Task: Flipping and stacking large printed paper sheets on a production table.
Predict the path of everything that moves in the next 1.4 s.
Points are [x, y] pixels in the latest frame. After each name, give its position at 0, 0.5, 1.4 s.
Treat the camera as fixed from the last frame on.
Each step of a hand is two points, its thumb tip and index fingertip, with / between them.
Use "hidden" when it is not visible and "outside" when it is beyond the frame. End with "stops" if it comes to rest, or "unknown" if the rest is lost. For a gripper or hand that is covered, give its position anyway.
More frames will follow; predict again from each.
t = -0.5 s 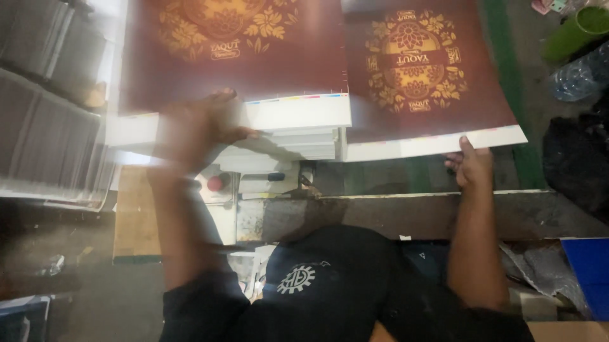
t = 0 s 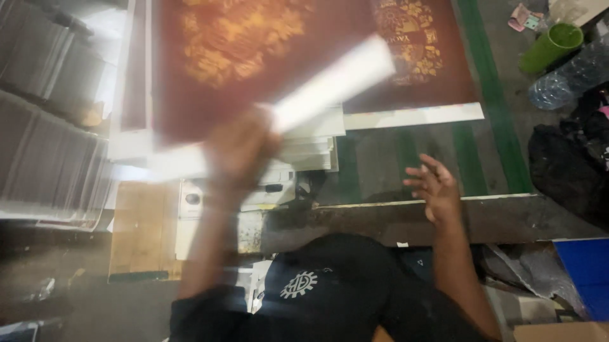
maroon sheet with gold print: [257, 48] [339, 61] [416, 116]
maroon sheet with gold print: [135, 62] [135, 62] [227, 75]
left hand: [277, 127]/[270, 118] [334, 194]/[327, 166] [243, 147]/[228, 138]
right hand: [423, 169]/[423, 157] [443, 156]/[443, 146] [471, 203]/[482, 190]

